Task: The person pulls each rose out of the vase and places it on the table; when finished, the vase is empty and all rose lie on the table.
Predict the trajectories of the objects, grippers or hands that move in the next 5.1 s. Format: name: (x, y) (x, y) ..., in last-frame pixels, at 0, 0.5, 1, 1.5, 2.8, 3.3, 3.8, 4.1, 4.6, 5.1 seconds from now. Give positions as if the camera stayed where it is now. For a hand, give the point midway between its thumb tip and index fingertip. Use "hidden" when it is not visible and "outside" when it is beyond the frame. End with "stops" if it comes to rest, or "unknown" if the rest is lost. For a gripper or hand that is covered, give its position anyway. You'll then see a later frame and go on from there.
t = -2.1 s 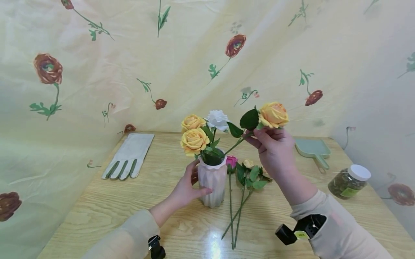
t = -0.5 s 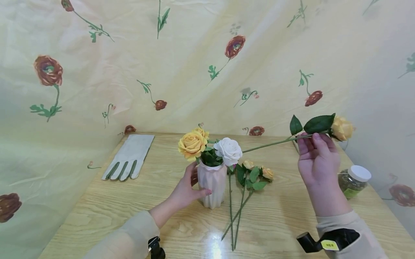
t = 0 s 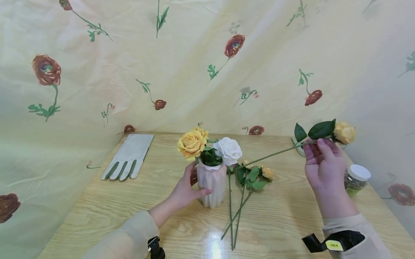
yellow rose: (343, 133) (312, 152) (294, 162) (289, 170) (281, 177) stops
right hand: (327, 140) (304, 161) (289, 170) (285, 178) (283, 187) (277, 178) (257, 167) (247, 162) (236, 159) (234, 159)

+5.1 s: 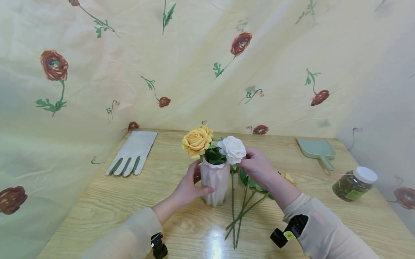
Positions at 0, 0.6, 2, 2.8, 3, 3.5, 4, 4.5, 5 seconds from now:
white rose: (232, 149) (232, 149) (256, 127) (296, 117) (307, 115) (332, 115) (347, 125) (349, 135) (322, 152)
right hand: (238, 158) (232, 156) (250, 134) (284, 123) (293, 122) (316, 121) (330, 129) (333, 137) (312, 156)

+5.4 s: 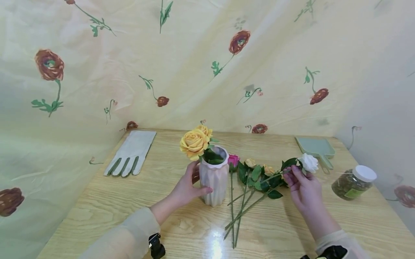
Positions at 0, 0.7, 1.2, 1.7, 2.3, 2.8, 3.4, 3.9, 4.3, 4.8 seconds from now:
white rose: (309, 163) (301, 175) (297, 181) (297, 192) (298, 198) stops
right hand: (301, 167) (294, 181) (292, 187) (290, 194) (291, 199) (295, 205) (288, 185) (275, 166) (260, 159) (238, 158)

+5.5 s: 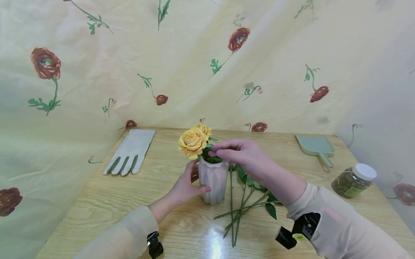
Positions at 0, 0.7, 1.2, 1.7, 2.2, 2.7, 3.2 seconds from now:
large yellow rose: (193, 142) (193, 142) (188, 135) (191, 141) (209, 120) (259, 95) (315, 80)
right hand: (221, 152) (217, 145) (208, 147) (206, 152) (217, 134) (250, 107) (297, 96)

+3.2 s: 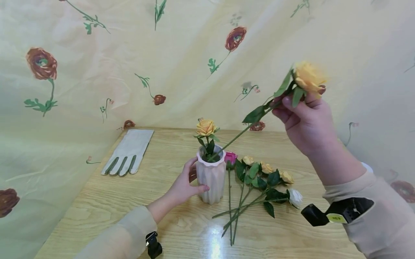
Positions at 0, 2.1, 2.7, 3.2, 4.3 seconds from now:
large yellow rose: (309, 79) (294, 173) (294, 181) (293, 190) (293, 199)
right hand: (292, 95) (285, 178) (285, 187) (283, 194) (282, 210)

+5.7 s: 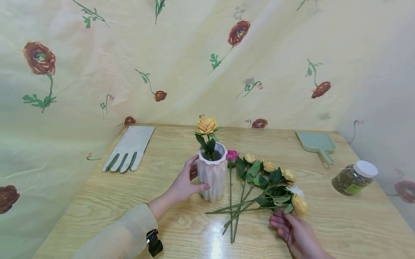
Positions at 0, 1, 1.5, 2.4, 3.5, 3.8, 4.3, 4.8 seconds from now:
large yellow rose: (299, 205) (298, 199) (298, 200) (297, 215) (297, 215) (297, 215) hidden hidden
right hand: (286, 211) (284, 204) (284, 207) (278, 198) (257, 160) (243, 151) (225, 142) (215, 139)

